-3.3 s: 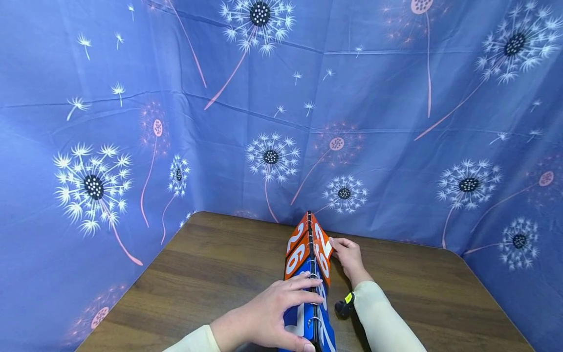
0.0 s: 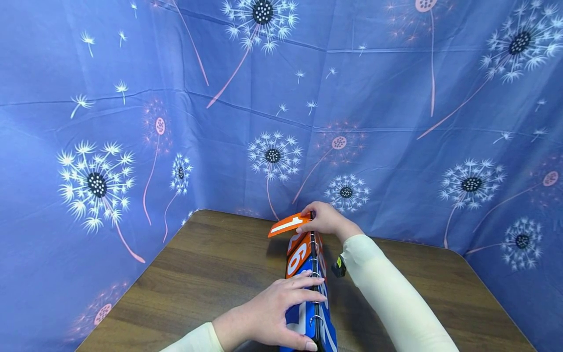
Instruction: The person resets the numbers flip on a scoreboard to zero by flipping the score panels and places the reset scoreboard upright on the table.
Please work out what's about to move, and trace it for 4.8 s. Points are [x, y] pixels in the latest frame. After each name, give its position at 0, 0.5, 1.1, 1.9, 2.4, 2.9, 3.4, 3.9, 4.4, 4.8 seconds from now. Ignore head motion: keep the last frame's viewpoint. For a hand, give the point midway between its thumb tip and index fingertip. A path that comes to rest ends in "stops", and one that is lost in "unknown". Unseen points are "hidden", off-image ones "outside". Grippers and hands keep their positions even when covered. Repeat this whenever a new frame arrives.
right hand: [304, 224] [304, 224] [323, 218] [331, 243] [334, 245] [337, 246] [339, 242] [342, 240] [345, 238] [351, 233]

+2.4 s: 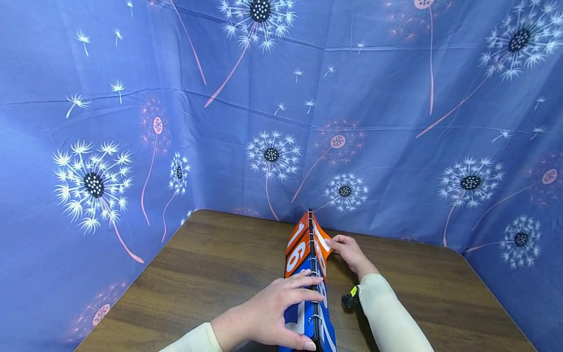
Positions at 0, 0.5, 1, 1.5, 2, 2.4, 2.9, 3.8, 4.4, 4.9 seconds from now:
right hand: [333, 244] [336, 245] [338, 241] [341, 239] [344, 237] [350, 232] [355, 207] [306, 188] [299, 217] [302, 227]

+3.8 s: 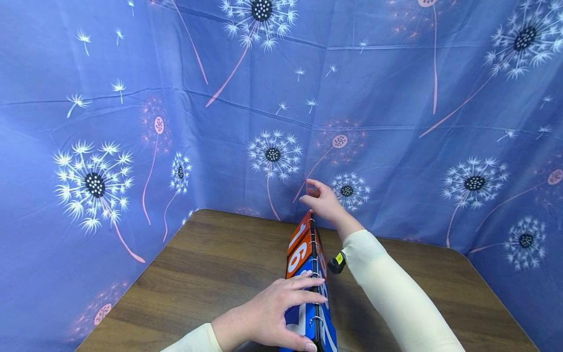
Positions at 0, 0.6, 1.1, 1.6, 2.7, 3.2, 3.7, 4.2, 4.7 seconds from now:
right hand: [308, 189] [300, 218] [304, 228] [305, 229] [323, 235] [326, 240] [330, 256] [333, 260] [346, 248]

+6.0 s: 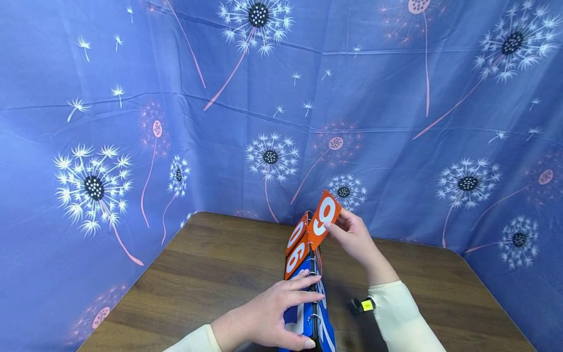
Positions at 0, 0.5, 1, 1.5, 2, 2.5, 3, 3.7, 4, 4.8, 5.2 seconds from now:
orange and blue flip scoreboard: [308, 282] [308, 276] [307, 272] stops
left hand: [325, 325] [324, 314] [322, 303] stops
right hand: [329, 219] [299, 223] [299, 241] [301, 246] [304, 247] [321, 223] [325, 244] [324, 247] [329, 248] [346, 241] [357, 229]

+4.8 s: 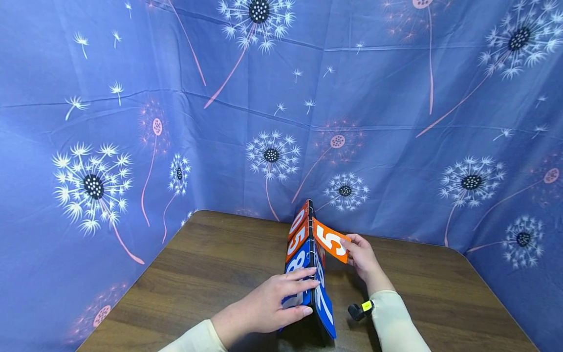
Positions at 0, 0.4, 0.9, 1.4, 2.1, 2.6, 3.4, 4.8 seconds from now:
right hand: [347, 240] [359, 229] [360, 218] [343, 209] [299, 212] [298, 231] [304, 244] [325, 247]

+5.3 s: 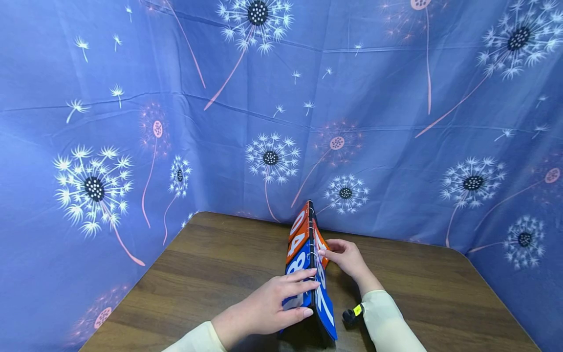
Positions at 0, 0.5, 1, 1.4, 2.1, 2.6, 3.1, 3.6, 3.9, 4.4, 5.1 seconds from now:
right hand: [329, 248] [341, 243] [360, 223] [352, 217] [309, 203] [291, 223] [295, 235] [297, 244] [300, 248] [296, 236] [325, 244]

